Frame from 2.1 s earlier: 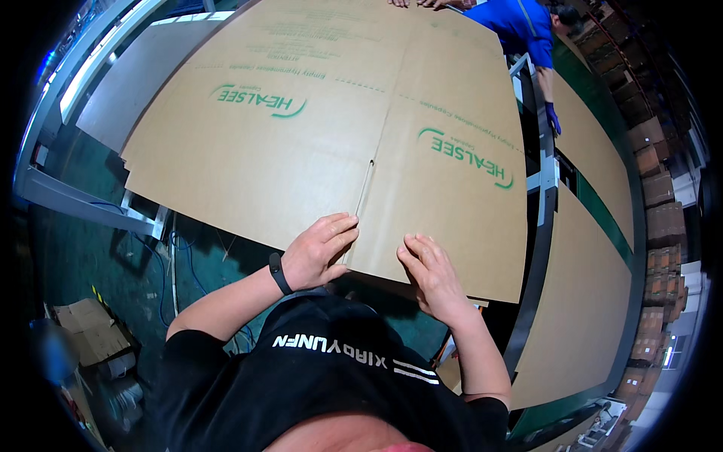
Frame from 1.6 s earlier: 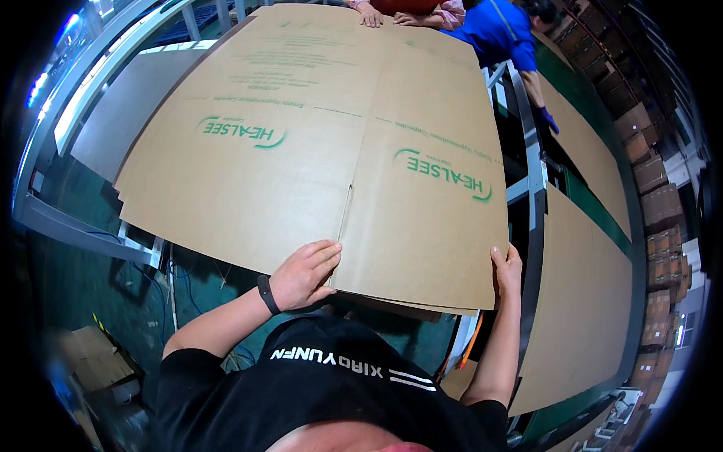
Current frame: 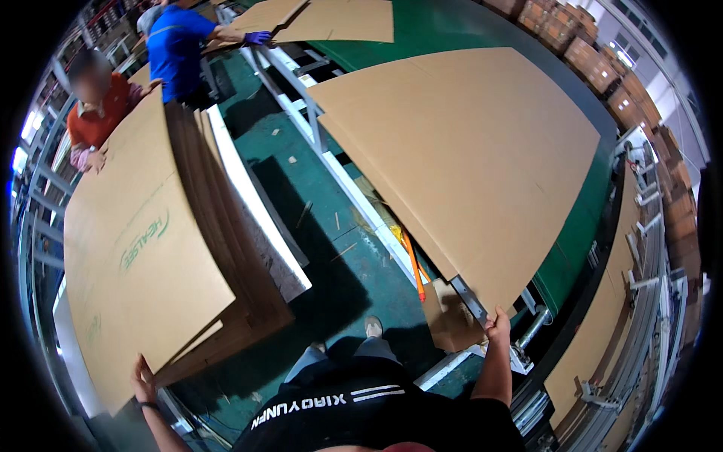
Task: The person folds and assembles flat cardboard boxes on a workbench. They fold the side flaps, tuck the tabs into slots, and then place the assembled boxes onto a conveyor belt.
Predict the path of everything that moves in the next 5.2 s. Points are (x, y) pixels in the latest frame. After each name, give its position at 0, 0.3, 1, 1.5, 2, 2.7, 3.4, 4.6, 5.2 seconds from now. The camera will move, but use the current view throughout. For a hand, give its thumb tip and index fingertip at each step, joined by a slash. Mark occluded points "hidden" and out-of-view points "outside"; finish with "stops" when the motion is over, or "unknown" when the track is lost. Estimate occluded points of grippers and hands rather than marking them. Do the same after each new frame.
HEALSEE printed cardboard box blank: (136, 243) (139, 245) (137, 272) (137, 272) (137, 272) hidden hidden hidden hidden
HEALSEE printed cardboard box blank: (469, 164) (458, 160) (455, 174) (438, 189) (210, 390) (95, 371) (109, 298) (87, 350) (78, 340)
left hand: (143, 367)/(140, 356) (144, 353)/(141, 345) (392, 293)/(394, 283) (373, 288)/(371, 269) outside/(161, 434) (137, 421)/(127, 409) (161, 391)/(154, 383) (160, 382)/(154, 380) (158, 384)/(142, 372)
right hand: (496, 303)/(495, 305) (436, 285)/(435, 278) (572, 235)/(570, 218) (529, 268)/(520, 260) (505, 336)/(492, 305) (154, 402)/(157, 401) (417, 189)/(400, 182) (171, 371)/(152, 361) (168, 382)/(151, 375)

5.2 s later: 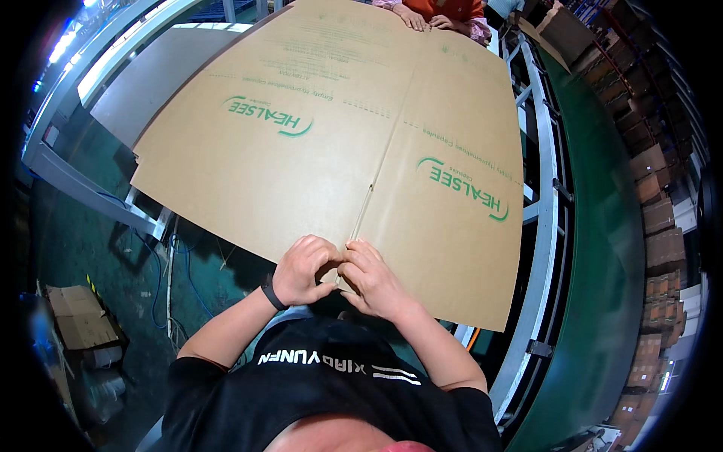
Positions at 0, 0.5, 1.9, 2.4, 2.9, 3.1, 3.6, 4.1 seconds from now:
HEALSEE printed cardboard box blank: (350, 147) (354, 144) (331, 134) (329, 135) (308, 133) (296, 130) (260, 119) (218, 118)
stack of folded cardboard boxes: hidden hidden (356, 303) (358, 303) (338, 304) (323, 307) (223, 241) (201, 253)
left hand: (335, 281)/(339, 257) (336, 283)/(349, 237) (340, 280)/(354, 260) (338, 278)/(354, 259) (302, 271)/(316, 253) (281, 269)/(297, 252) (207, 240)/(218, 220) (131, 193)/(139, 177)
right hand: (348, 292)/(342, 269) (351, 292)/(339, 265) (430, 190)/(436, 177) (427, 196)/(434, 185) (407, 191)/(416, 181) (397, 192)/(407, 183) (366, 199)/(382, 191) (315, 218)/(334, 215)

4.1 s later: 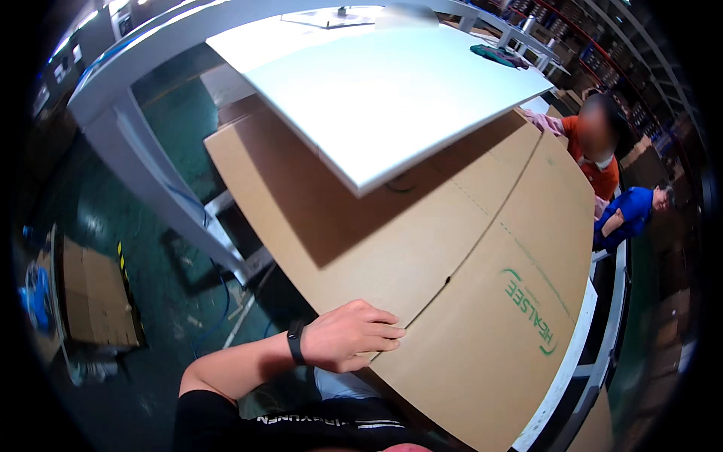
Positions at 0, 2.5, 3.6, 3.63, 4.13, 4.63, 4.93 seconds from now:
HEALSEE printed cardboard box blank: (446, 249) (218, 116) (218, 135) stops
stack of folded cardboard boxes: (390, 395) (259, 236) (400, 166) stops
press valve lever: hidden (192, 1) outside outside hidden hidden hidden
left hand: (368, 354)/(397, 343) (208, 123)/(204, 115) (202, 173)/(191, 150) (210, 181)/(199, 156) (401, 399)/(417, 406) (458, 414)/(464, 416) (470, 409)/(476, 407)
right hand: (486, 370)/(496, 368) (192, 9)/outside (412, 326)/(439, 311) (405, 350)/(431, 339) (366, 431)/(384, 430) (403, 450)/(416, 449) outside

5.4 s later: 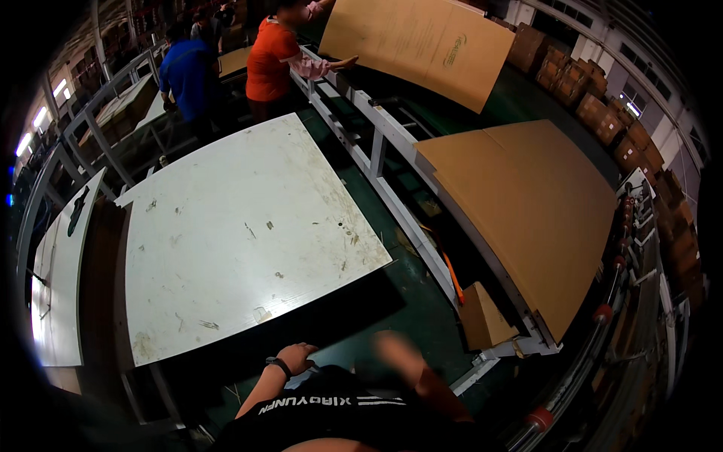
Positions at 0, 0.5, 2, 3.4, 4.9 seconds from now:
HEALSEE printed cardboard box blank: (418, 45) (418, 45) (418, 45) (303, 226) (254, 231)
left hand: (310, 363)/(315, 349) (313, 365)/(315, 352) (261, 303)/(240, 286) (276, 321)/(276, 311) (276, 330)/(272, 318)
right hand: (375, 350)/(374, 335) (365, 364)/(363, 354) (324, 346)/(315, 336) (435, 234)/(445, 234) (284, 308)/(277, 296)

